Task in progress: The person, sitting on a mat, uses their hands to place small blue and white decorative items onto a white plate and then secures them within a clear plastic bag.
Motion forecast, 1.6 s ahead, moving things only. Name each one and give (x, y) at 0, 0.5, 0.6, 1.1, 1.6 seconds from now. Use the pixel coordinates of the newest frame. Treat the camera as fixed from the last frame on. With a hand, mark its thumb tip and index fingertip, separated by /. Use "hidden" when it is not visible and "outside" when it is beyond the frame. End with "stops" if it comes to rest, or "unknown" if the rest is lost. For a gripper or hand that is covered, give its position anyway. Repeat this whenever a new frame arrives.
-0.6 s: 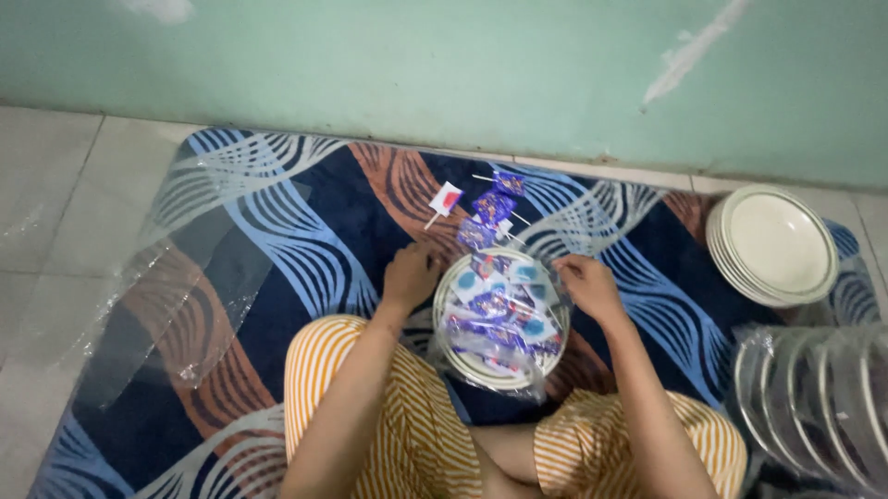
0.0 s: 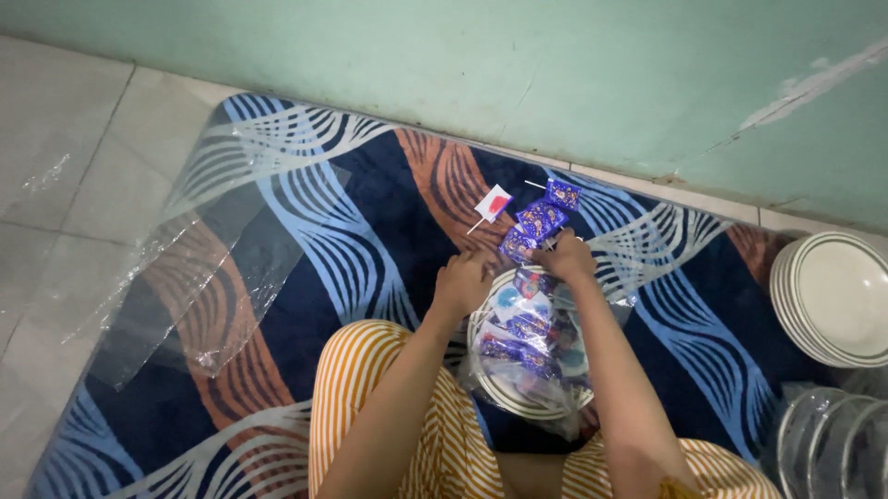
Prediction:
red lollipop in white wrapper: (493, 204) (493, 204) (493, 204) (483, 210) (466, 257)
pair of red lollipops in purple and white wrappers: (542, 223) (544, 216) (550, 208) (618, 358) (613, 363)
left hand: (493, 273)/(492, 265) (480, 267)/(477, 250) (487, 265)/(485, 242) (477, 267)/(474, 246) (454, 282)/(453, 284)
right hand: (527, 253)/(559, 243) (563, 227)/(562, 227) (570, 223)/(573, 223) (642, 363)/(640, 363) (631, 359)/(625, 360)

